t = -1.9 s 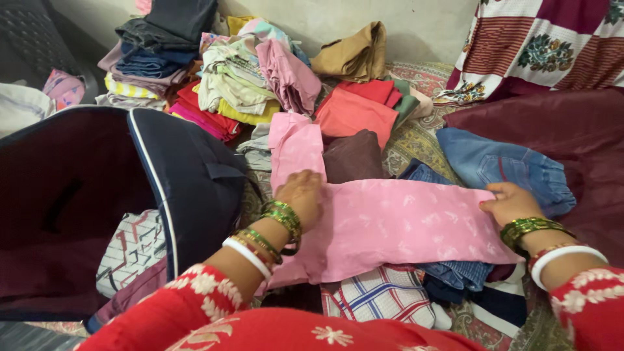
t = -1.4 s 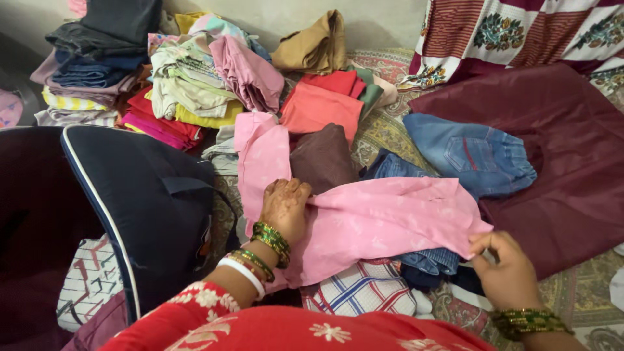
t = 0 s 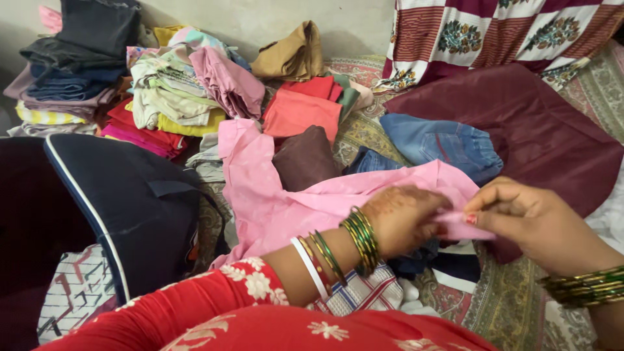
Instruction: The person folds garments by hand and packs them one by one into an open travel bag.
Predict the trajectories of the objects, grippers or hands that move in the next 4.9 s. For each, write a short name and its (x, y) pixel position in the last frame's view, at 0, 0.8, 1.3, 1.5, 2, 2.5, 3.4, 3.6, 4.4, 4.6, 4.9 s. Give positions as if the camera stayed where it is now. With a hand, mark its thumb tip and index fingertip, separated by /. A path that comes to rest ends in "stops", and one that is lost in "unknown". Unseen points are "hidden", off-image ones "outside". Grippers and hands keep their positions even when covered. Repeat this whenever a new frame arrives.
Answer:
pink patterned shirt: (327, 207) (324, 211) (321, 209) (322, 209) (324, 211) (330, 184) (373, 211) (388, 215) (368, 211) (348, 208) (340, 211)
left hand: (433, 229)/(442, 207) (427, 255)/(435, 242) (426, 248)/(427, 236) (425, 248)/(433, 236) (433, 261)/(448, 249) (448, 179)/(455, 158) (424, 156)/(422, 137) (435, 156)/(427, 141) (398, 166)/(390, 164) (342, 181)/(325, 185) (304, 188)/(294, 187)
right hand: (479, 216)/(472, 209) (411, 182)/(402, 164) (437, 187)/(436, 184) (452, 228)/(442, 232) (437, 189)/(442, 193) (454, 120)/(453, 102) (474, 128)/(460, 131) (475, 125)/(460, 127) (462, 148)/(450, 129) (476, 146)/(469, 129) (489, 152)/(488, 144)

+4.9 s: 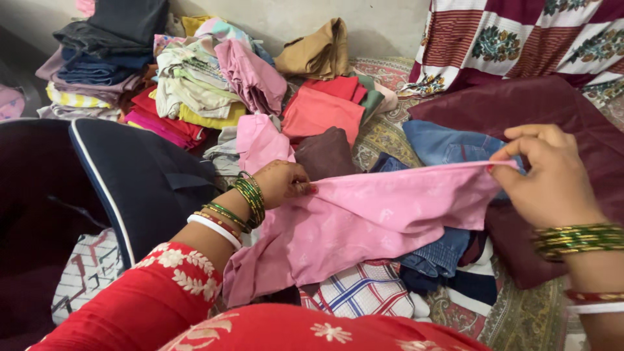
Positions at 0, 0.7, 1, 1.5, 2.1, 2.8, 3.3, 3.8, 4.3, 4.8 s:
pink patterned shirt: (351, 216) (369, 213) (357, 212) (347, 213) (343, 214) (345, 223) (344, 221) (362, 210) (376, 213) (370, 214)
left hand: (315, 191)/(304, 189) (344, 200)/(342, 182) (342, 296)/(358, 273) (288, 238)/(263, 215) (254, 263)/(249, 248) (262, 150)/(257, 157) (262, 158)/(265, 157) (318, 133)/(329, 145) (335, 241)/(345, 206) (277, 231)/(276, 216)
right hand: (510, 166)/(509, 157) (471, 136)/(470, 128) (465, 145)/(469, 137) (420, 185)/(429, 159) (384, 224)/(402, 184) (382, 236)/(402, 192) (379, 233)/(399, 191) (403, 200)/(402, 193) (475, 183)/(458, 183) (484, 180)/(478, 176)

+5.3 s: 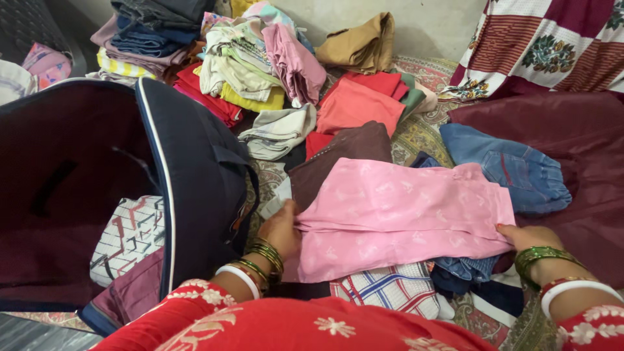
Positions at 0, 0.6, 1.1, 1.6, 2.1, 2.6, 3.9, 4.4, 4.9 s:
pink patterned shirt: (395, 214) (380, 211) (380, 207) (422, 199) (413, 208) (417, 207) (414, 216) stops
left hand: (296, 228)/(297, 214) (290, 256)/(280, 238) (270, 235)/(275, 232) (361, 170)/(377, 172) (359, 216)/(344, 212) (364, 198)/(348, 189) (368, 192)/(351, 176) (368, 191)/(353, 200) (375, 204)/(372, 210)
right hand: (497, 229)/(516, 239) (373, 228)/(384, 179) (364, 263)/(362, 213) (376, 223)/(386, 170) (456, 216)/(484, 201) (443, 221)/(451, 197) (442, 241)/(438, 240) (468, 241)/(480, 244) (395, 229)/(410, 194)

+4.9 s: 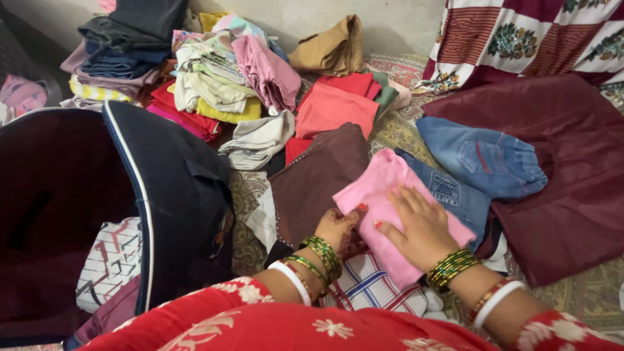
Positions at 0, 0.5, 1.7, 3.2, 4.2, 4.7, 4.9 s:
pink patterned shirt: (398, 214) (377, 213) outside (104, 241) (76, 241) (88, 236) (92, 236)
navy travel bag with maroon lining: (112, 219) (112, 219) (112, 219) outside outside (18, 211) (43, 213)
left hand: (358, 203)/(356, 210) (353, 173)/(364, 179) outside/(19, 147) (110, 259)/(110, 237) (130, 286)/(154, 274) (124, 272)/(152, 234) (128, 268)/(157, 234)
right hand: (379, 226)/(391, 190) (411, 208)/(416, 204) (153, 197)/(146, 156) (111, 251)/(102, 206) (117, 272)/(149, 239) (159, 265)/(190, 247) (176, 272)/(204, 241)

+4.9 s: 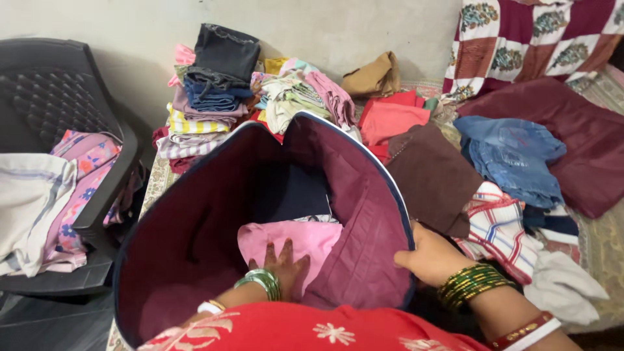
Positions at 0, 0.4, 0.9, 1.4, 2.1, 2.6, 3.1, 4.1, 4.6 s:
pink patterned shirt: (291, 246) (316, 220) stops
dark brown shirt: (434, 175) (434, 175) (434, 175) (430, 183) (455, 157) (491, 141) (437, 149) (487, 195) (530, 148)
navy travel bag with maroon lining: (268, 226) (257, 206) stops
left hand: (298, 281)/(308, 247) (383, 181)/(382, 176) (464, 176)/(467, 168) (421, 162)/(425, 160) (403, 162)/(380, 159) (400, 132)/(432, 139) (404, 122)/(411, 122) (459, 103)/(458, 86) (485, 86)/(492, 88)
right hand: (389, 253)/(386, 230) (443, 191)/(437, 203) (453, 214)/(449, 217) (441, 193)/(462, 166) (480, 156)/(465, 151) (561, 137)/(527, 119) (479, 178)/(454, 152) (528, 229)/(509, 230) (580, 211)/(561, 211)

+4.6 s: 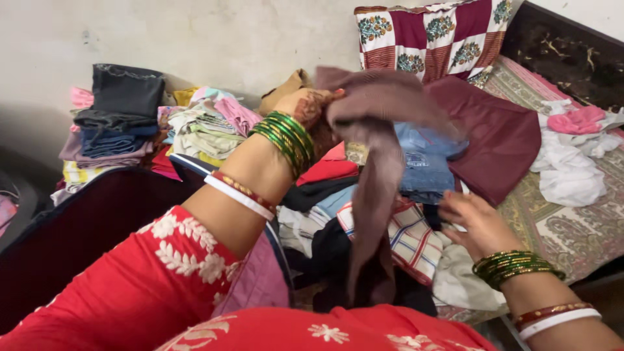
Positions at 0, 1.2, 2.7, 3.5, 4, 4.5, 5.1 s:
dark brown shirt: (378, 146) (252, 116) (397, 198) (407, 186) (398, 194) (390, 203) (394, 200)
left hand: (338, 90)/(344, 91) (268, 102)/(278, 105) (347, 204)/(342, 188) (344, 170)/(341, 156) (389, 231)/(383, 186) (344, 216)/(316, 207) (332, 217)/(313, 221)
right hand: (453, 195)/(445, 196) (329, 240)/(328, 209) (427, 261)/(422, 249) (423, 213)/(411, 220) (406, 222)/(399, 192) (404, 233)/(416, 205) (395, 237)/(393, 207)

